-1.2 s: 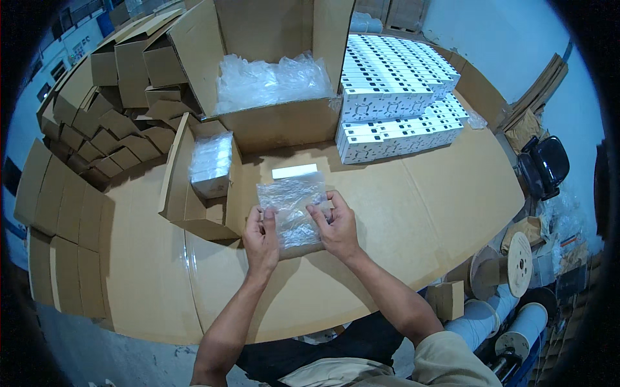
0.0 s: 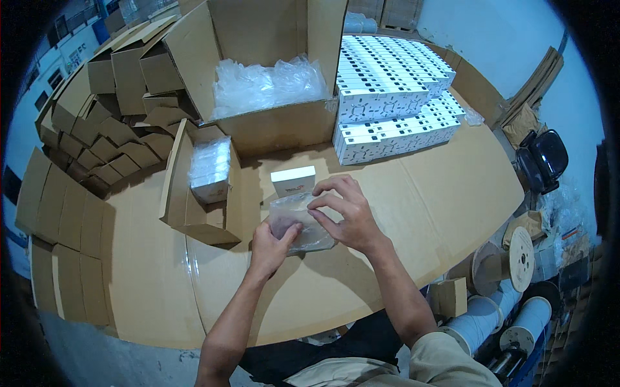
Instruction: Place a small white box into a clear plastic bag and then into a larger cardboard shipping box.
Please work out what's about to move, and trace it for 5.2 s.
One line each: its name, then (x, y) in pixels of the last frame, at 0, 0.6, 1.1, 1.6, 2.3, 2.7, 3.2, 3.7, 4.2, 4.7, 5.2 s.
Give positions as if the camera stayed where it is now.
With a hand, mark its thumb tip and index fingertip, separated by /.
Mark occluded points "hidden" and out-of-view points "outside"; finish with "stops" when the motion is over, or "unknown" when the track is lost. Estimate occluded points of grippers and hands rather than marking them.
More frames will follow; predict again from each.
small white box with red logo: (294, 181) (294, 181) (294, 181) (294, 176) (303, 166) (300, 182) (298, 198) (292, 196) (292, 209) (292, 220) (291, 199)
clear plastic bag: (300, 223) (296, 222) (297, 217) (296, 218) (294, 218) (296, 218) (299, 221) (294, 219) (292, 211) (291, 216) (290, 196)
left hand: (300, 227)/(295, 219) (311, 242)/(297, 224) (306, 238)/(292, 219) unknown
right hand: (316, 213)/(317, 207) (295, 216)/(295, 210) (316, 177)/(310, 163) (311, 181)/(308, 164) (327, 168)/(334, 161) (323, 174)/(328, 167) (314, 185)/(318, 177) (306, 201)/(302, 197) (305, 196)/(300, 190) (304, 193)/(297, 192) (307, 182)/(299, 175)

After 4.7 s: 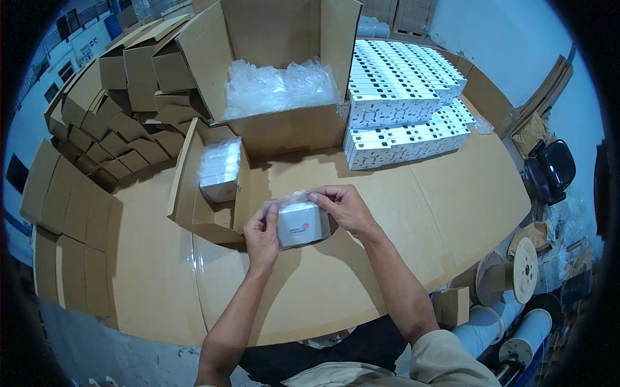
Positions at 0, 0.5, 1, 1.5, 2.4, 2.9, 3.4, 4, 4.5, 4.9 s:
small white box with red logo: (299, 223) (299, 202) (302, 205) (300, 203) (302, 203) (309, 202) (305, 203) (303, 203) (303, 203) (269, 172)
clear plastic bag: (298, 219) (298, 199) (302, 203) (300, 199) (301, 202) (309, 201) (305, 203) (303, 203) (303, 203) (268, 171)
left hand: (275, 205)/(282, 204) (271, 190)/(276, 183) (289, 198)/(292, 194) (281, 188)/(276, 188) (280, 188)/(274, 185) (302, 207)/(296, 199) (297, 205)/(295, 194) (299, 202)/(294, 190) (298, 224)/(274, 199) (298, 276)/(276, 248)
right hand: (312, 197)/(305, 196) (316, 186)/(308, 178) (314, 200)/(310, 193) (312, 183)/(315, 174) (312, 201)/(308, 188) (312, 203)/(309, 191) (313, 204)/(310, 192) (315, 201)/(310, 188) (320, 202)/(319, 190) (295, 181)/(294, 166)

